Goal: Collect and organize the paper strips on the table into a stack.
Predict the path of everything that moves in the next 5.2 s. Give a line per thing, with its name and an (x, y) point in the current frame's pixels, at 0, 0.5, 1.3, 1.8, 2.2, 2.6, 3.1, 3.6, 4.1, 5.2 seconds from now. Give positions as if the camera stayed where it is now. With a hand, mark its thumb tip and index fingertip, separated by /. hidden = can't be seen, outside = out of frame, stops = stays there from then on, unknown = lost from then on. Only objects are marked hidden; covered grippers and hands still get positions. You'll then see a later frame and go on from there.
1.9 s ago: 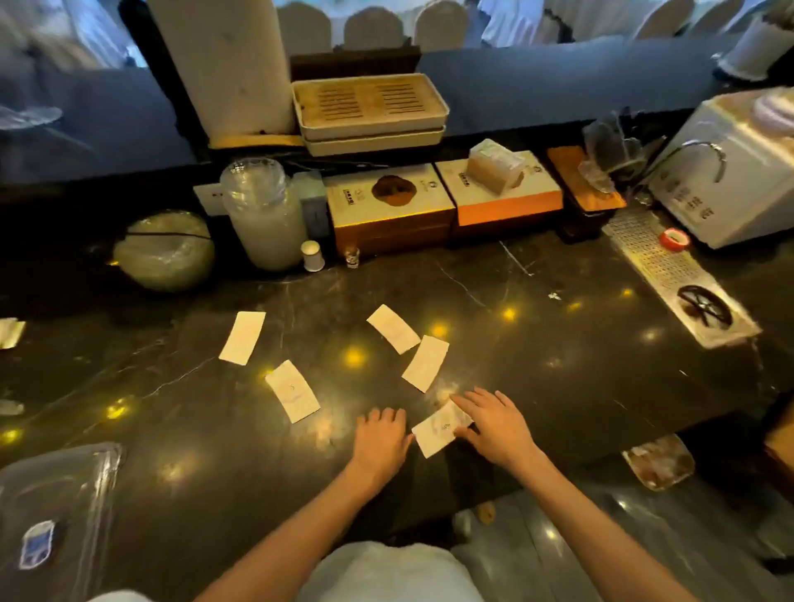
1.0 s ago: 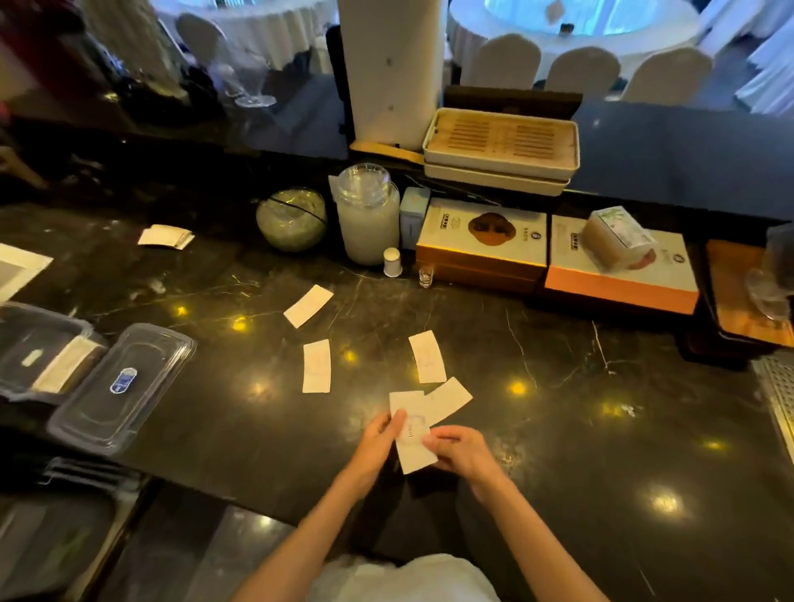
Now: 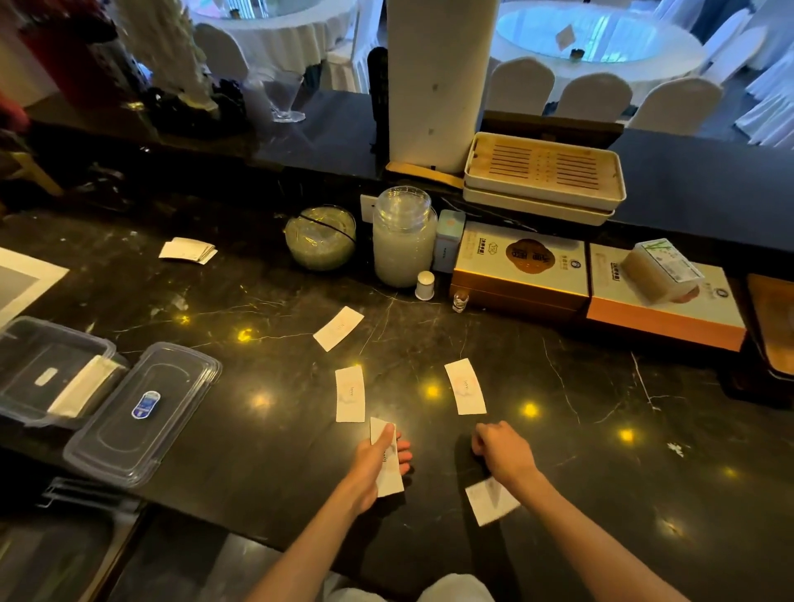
paper strip: (387, 457) (370, 459) hidden hidden hidden hidden hidden hidden hidden hidden
paper strip: (495, 498) (499, 518) (296, 409) (259, 390) hidden hidden hidden hidden hidden hidden
paper strip: (350, 393) (350, 393) (344, 389) (312, 372) (280, 372) (279, 355) (328, 364) hidden hidden hidden
paper strip: (337, 328) (337, 328) (337, 328) (337, 328) (337, 328) (332, 335) (407, 361) (411, 378) (345, 390) hidden
paper strip: (465, 386) (465, 386) (465, 386) (465, 386) (465, 386) (465, 386) (465, 386) (465, 386) (455, 393) (118, 368)
left hand: (395, 428)/(404, 439) (380, 430)/(387, 444) (308, 389)/(321, 400) (274, 357)/(286, 385) (276, 324)/(304, 367) (278, 341)/(288, 331) (335, 339)/(331, 341) (419, 351)/(419, 350) (353, 357)/(349, 366) (137, 336)/(137, 375)
right hand: (482, 444)/(478, 448) (508, 518)/(504, 489) (356, 393)/(358, 397) (315, 368)/(316, 362) (275, 353)/(271, 349) (335, 327)/(321, 313) (407, 354)/(414, 358) (432, 373)/(428, 373) (456, 398)/(472, 396) (105, 347)/(101, 344)

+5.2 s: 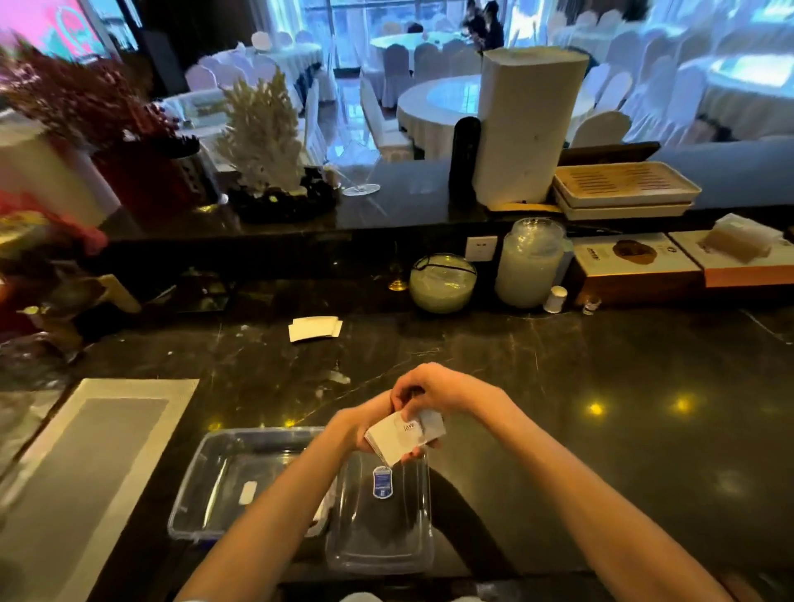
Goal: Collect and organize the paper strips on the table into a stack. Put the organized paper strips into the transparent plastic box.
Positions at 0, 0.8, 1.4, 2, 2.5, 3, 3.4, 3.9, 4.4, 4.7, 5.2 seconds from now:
paper strip: (407, 433) (295, 538) (222, 495) (238, 380) (298, 364) (301, 361) hidden hidden hidden hidden hidden
left hand: (421, 394)/(439, 431) (332, 466)/(357, 481) (229, 438)/(265, 448) (236, 382)/(248, 366) (283, 361)/(290, 357) (286, 356)/(290, 347) (299, 318)/(299, 315) (310, 330)/(307, 323) (297, 326)/(296, 304) (295, 331)/(284, 298) (296, 327)/(292, 302)
right hand: (406, 411)/(398, 410) (257, 574)/(313, 469) (171, 542)/(208, 471) (222, 388)/(234, 344) (298, 367)/(300, 358) (309, 362)/(308, 346) (320, 322)/(329, 317) (327, 332)/(339, 323) (320, 326)/(327, 309) (324, 331)/(331, 302) (316, 332)/(320, 307)

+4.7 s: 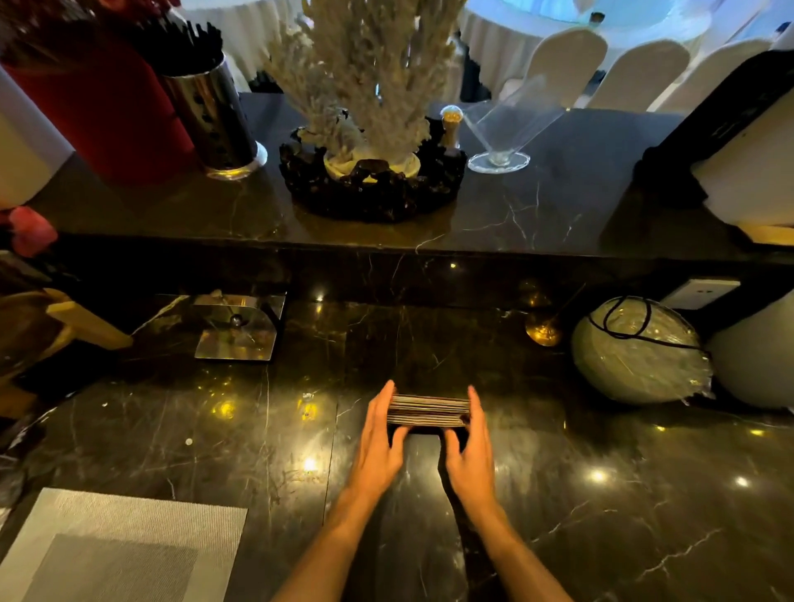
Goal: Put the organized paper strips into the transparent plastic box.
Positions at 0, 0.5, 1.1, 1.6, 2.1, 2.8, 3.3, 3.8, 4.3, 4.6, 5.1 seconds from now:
stack of paper strips: (429, 411) (422, 408) (425, 408) (422, 406) (418, 430) (450, 586) outside outside outside outside outside
left hand: (404, 427)/(393, 378) (405, 420)/(402, 382) (408, 424)/(406, 384) (400, 425)/(404, 384) (381, 455)/(393, 420) outside/(444, 544) outside outside outside outside outside
right hand: (450, 429)/(469, 387) (437, 428)/(447, 390) (437, 433)/(452, 389) (435, 434)/(449, 389) (438, 443)/(435, 413) (470, 565)/(440, 507) outside outside outside outside outside

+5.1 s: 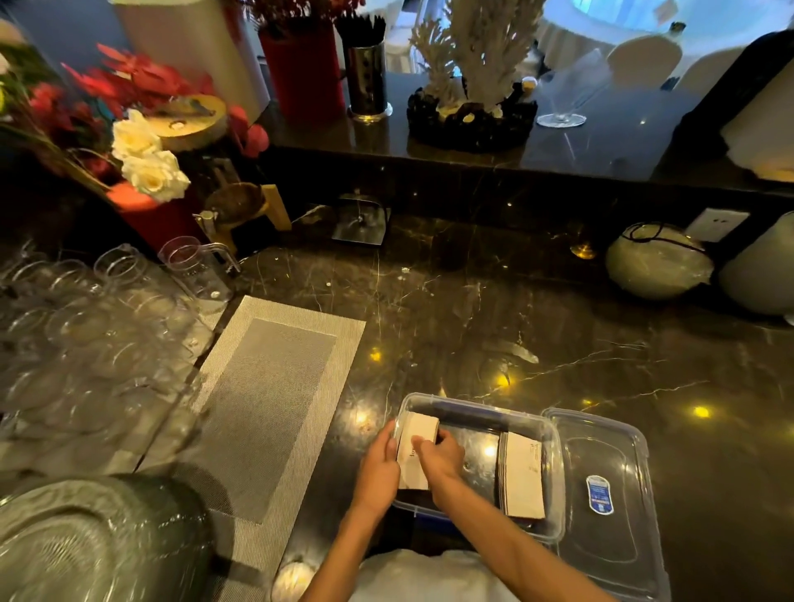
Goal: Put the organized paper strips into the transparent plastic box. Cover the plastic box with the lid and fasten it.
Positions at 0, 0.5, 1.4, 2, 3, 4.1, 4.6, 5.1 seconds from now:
stack of paper strips: (417, 451) (417, 453) (416, 454) (417, 453) (414, 453) (424, 468) stops
clear plastic lid with blue label: (599, 495) (599, 495) (599, 495) (599, 495) (599, 495) (553, 490) (551, 488) (574, 471)
left hand: (393, 438)/(399, 418) (391, 438)/(395, 417) (394, 440)/(398, 416) (396, 438)/(400, 417) (393, 441)/(398, 416) (602, 434)/(599, 417) (595, 433)/(598, 414) (616, 415)/(622, 392)
right hand: (414, 438)/(429, 429) (418, 439)/(445, 426) (438, 425)/(411, 440) (446, 425)/(414, 439) (418, 441)/(427, 418) (632, 599)/outside (631, 588)/outside (660, 572)/(664, 601)

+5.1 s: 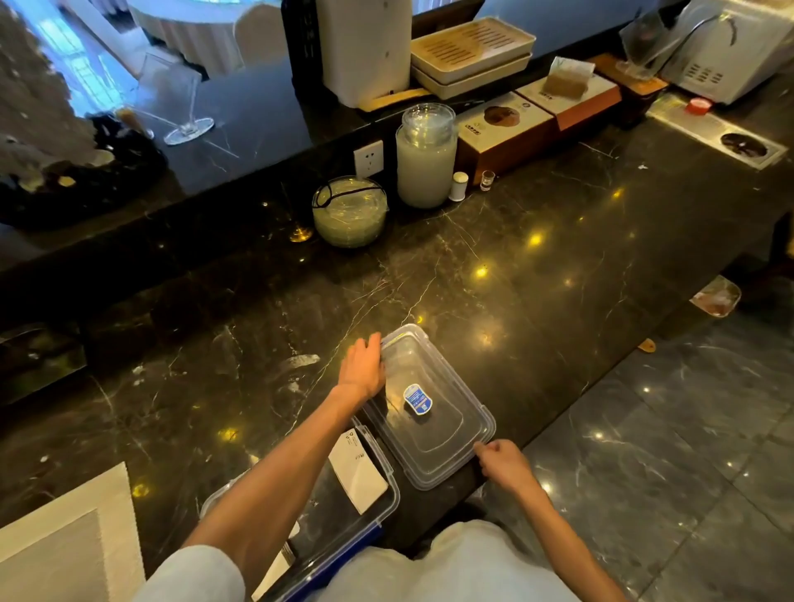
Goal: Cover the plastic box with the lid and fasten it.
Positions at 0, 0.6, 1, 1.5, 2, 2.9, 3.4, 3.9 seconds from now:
clear plastic lid with blue label: (417, 401) (304, 381) (264, 502) (292, 503) (292, 506) (286, 513) (291, 505) (291, 502)
left hand: (383, 362)/(378, 339) (228, 416)/(195, 402) (191, 568)/(163, 554) (227, 575)/(205, 554) (222, 575)/(201, 553) (247, 520)/(215, 487) (287, 505)/(260, 468) (291, 505)/(264, 467)
right hand: (474, 444)/(483, 465) (371, 361)/(384, 339) (337, 446)/(340, 420) (363, 452)/(361, 423) (365, 458)/(360, 428) (317, 476)/(321, 429) (310, 484)/(308, 435) (312, 484)/(308, 433)

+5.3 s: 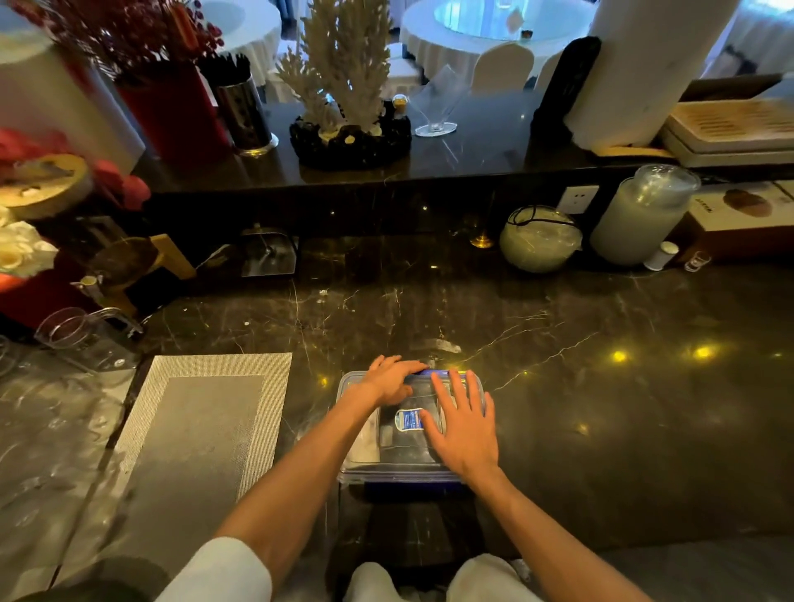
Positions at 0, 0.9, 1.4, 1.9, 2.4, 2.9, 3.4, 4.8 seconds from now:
stack of paper strips: (365, 437) hidden hidden hidden hidden hidden hidden (352, 316)
clear plastic lid with blue label: (411, 421) (410, 419) (412, 420) (411, 420) (412, 421) (411, 420) (412, 420) (405, 374)
clear plastic box with blue latches: (411, 437) (411, 437) (411, 437) (411, 437) (411, 437) (411, 437) (411, 437) (400, 364)
left hand: (408, 389)/(423, 365) (387, 406)/(390, 374) (388, 407)/(390, 373) (388, 407)/(390, 374) (388, 407)/(390, 374) (388, 407)/(390, 374) (388, 406)/(390, 374) (396, 416)/(383, 376)
right hand: (425, 409)/(439, 373) (410, 474)/(418, 439) (414, 509)/(415, 453) (419, 532)/(420, 459) (425, 489)/(423, 450) (384, 496)/(414, 458) (470, 485)/(496, 425) (424, 416)/(428, 372)

